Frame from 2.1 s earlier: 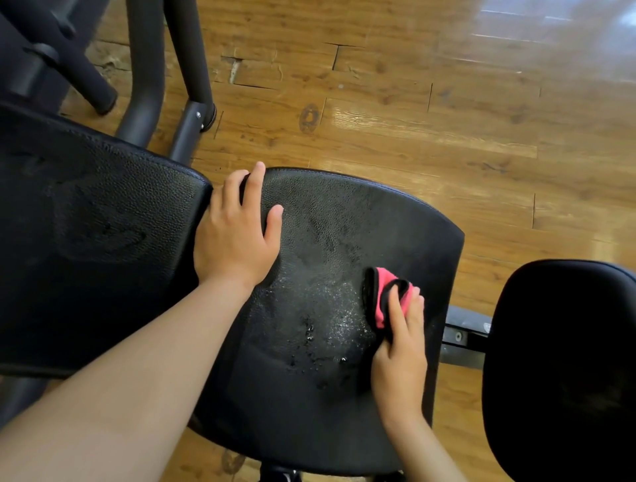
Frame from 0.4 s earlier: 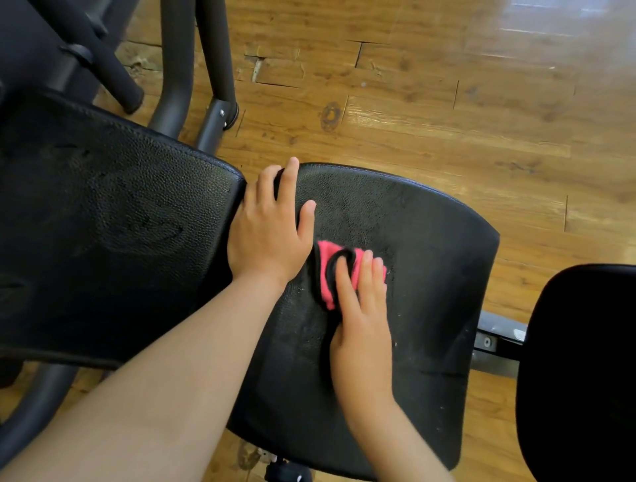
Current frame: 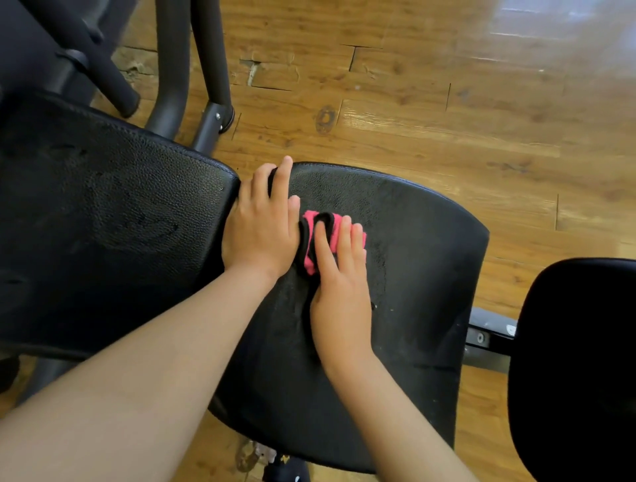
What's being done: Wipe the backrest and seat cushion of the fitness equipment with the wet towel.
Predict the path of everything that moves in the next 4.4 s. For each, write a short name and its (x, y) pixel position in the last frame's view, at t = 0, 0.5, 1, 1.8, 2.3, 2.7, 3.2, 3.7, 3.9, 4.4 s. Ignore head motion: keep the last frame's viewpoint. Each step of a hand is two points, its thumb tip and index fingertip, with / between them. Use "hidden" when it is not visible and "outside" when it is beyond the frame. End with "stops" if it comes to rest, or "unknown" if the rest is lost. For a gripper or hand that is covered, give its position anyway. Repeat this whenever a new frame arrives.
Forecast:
pink towel with black trim: (327, 240) (305, 308) (294, 299) (298, 285) (310, 319) (332, 313) (350, 324) (372, 334) (367, 347) (390, 340)
left hand: (293, 197)/(280, 162) (284, 211)/(282, 163) (254, 274)/(262, 231) (264, 274)/(265, 232) (273, 275)/(265, 231) stops
right hand: (335, 265)/(325, 218) (327, 340)/(307, 291) (295, 328)/(292, 279) (303, 313)/(299, 260) (320, 352)/(316, 293) (345, 345)/(340, 293) (364, 364)/(359, 308) (380, 381)/(381, 320) (381, 399)/(381, 333) (402, 390)/(401, 327)

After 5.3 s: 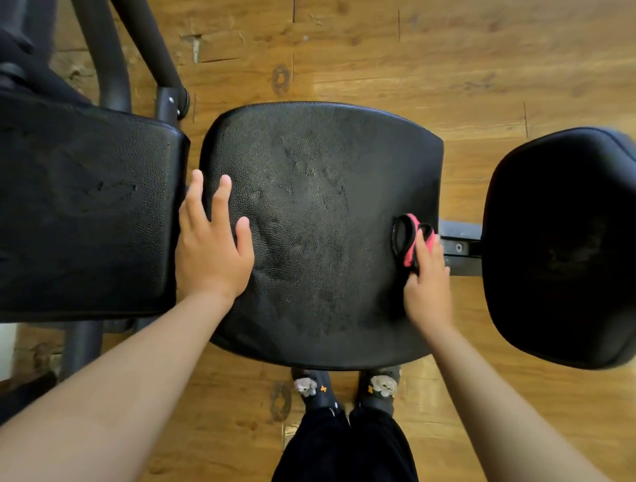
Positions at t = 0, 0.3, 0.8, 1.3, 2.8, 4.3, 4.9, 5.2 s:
pink towel with black trim: (412, 240) (413, 288) (403, 318) (376, 323) (271, 263) (315, 345) (367, 343) (422, 338)
left hand: (242, 219)/(223, 180) (242, 218)/(223, 180) (241, 218)/(223, 179) (241, 218)/(223, 179) (237, 211)/(225, 179) (256, 270)/(264, 241) stops
right hand: (418, 281)/(422, 228) (417, 334)/(418, 273) (410, 362)/(410, 301) (387, 370)/(384, 307) (278, 301)/(259, 244) (335, 393)/(328, 333) (375, 391)/(378, 332) (411, 371)/(437, 333)

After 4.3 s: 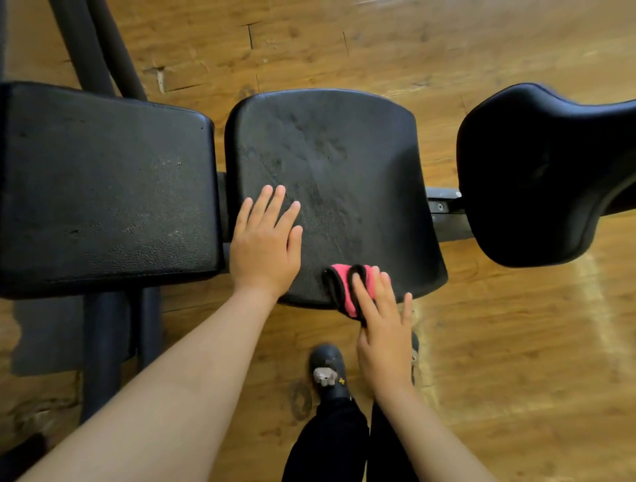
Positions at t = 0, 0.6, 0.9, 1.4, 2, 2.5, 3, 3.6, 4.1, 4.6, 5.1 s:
pink towel with black trim: (351, 287) (392, 280) (434, 271) (428, 293) (296, 313) (369, 282) (618, 279) outside outside outside outside
left hand: (294, 223)/(292, 203) (291, 229)/(292, 201) (291, 229)/(292, 200) (291, 230)/(291, 201) (291, 231)/(291, 202) (291, 229)/(293, 207) (548, 224)/(544, 222) outside outside outside outside
right hand: (375, 325)/(361, 272) (407, 320)/(400, 266) (431, 299)/(445, 264) (422, 302)/(426, 286) (288, 309)/(290, 299) (365, 284)/(348, 268) (605, 303)/(592, 268) outside outside outside outside

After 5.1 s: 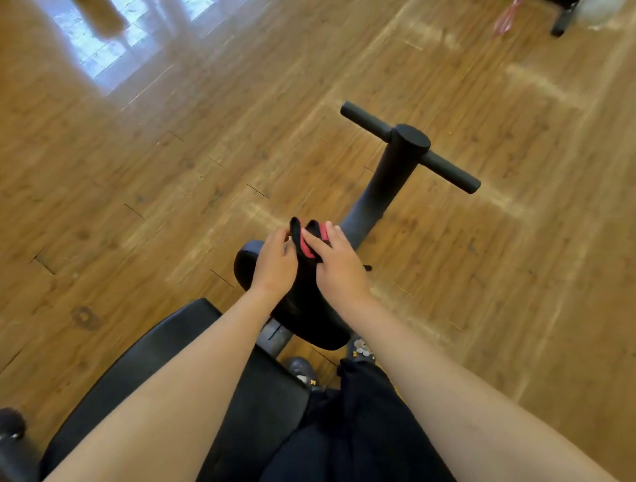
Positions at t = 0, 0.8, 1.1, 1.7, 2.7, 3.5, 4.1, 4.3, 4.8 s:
pink towel with black trim: (310, 238) (305, 237) (307, 234) (336, 243) (339, 256) (314, 231) (303, 243) stops
left hand: (296, 236)/(305, 231) (301, 241)/(306, 251) (297, 239)/(304, 251) (294, 235)/(313, 241) (297, 233)/(312, 245) (302, 218)/(302, 205) (296, 242)/(297, 227) (300, 244)/(294, 228) (298, 242)/(292, 236)
right hand: (323, 259)/(306, 225) (313, 255)/(307, 229) (312, 242)/(306, 221) (335, 249)/(339, 230) (333, 254)/(342, 241) (303, 262)/(297, 220) (297, 246)/(284, 244) (298, 241)/(286, 243) (303, 237)/(292, 240)

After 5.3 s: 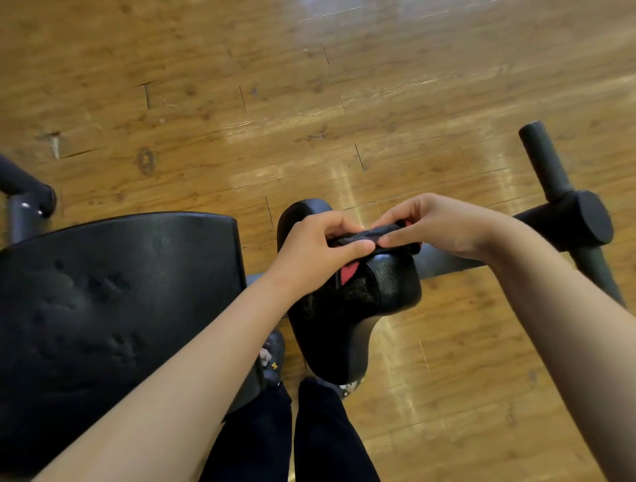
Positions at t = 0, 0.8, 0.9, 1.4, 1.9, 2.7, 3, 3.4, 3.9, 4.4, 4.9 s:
pink towel with black trim: (367, 245) (347, 236) (349, 243) (339, 237) (331, 208) (317, 201) (306, 197) (296, 200) (284, 208) (282, 213) (276, 233)
left hand: (370, 244)/(365, 239) (349, 238)/(341, 230) (349, 246)/(343, 238) (339, 241)/(335, 232) (329, 218)/(327, 205) (317, 206)/(315, 192) (304, 196)/(303, 191) (292, 198)/(292, 196) (282, 208)/(282, 206) (278, 211)/(280, 212) (271, 232)/(277, 236)
right hand: (379, 243)/(366, 240) (358, 245)/(349, 235) (364, 249)/(352, 241) (350, 246)/(343, 235) (334, 219)/(334, 205) (326, 207)/(318, 192) (315, 199)/(306, 196) (305, 201)/(295, 199) (293, 209)/(284, 208) (290, 212)/(286, 216) (274, 225)/(279, 227)

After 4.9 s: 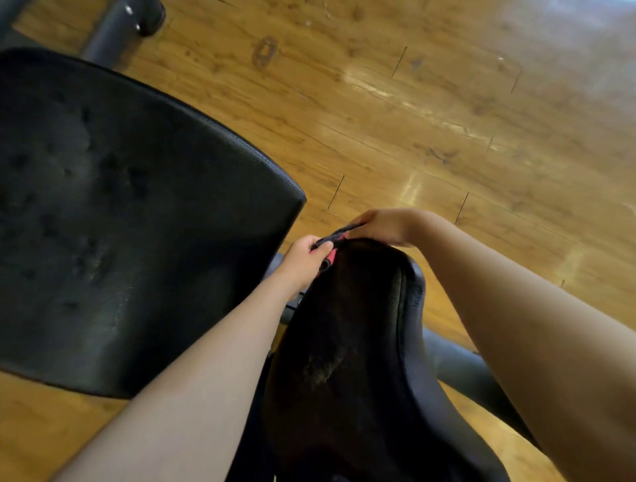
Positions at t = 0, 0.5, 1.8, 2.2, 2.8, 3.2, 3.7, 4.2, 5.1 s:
pink towel with black trim: (333, 244) (316, 262) (301, 286) (303, 280) (281, 322) (271, 344) (262, 381) (266, 429) outside
left hand: (328, 240)/(331, 246) (314, 260)/(318, 266) (302, 284)/(310, 289) (305, 279)/(310, 293) (282, 321)/(287, 328) (269, 342)/(280, 347) (259, 379)/(275, 374) (264, 421)/(270, 433) outside
right hand: (339, 236)/(340, 238) (320, 251)/(331, 254) (303, 280)/(320, 272) (313, 271)/(322, 269) (286, 313)/(296, 305) (276, 332)/(286, 326) (263, 363)/(275, 355) (256, 400)/(267, 392) outside/(239, 464)

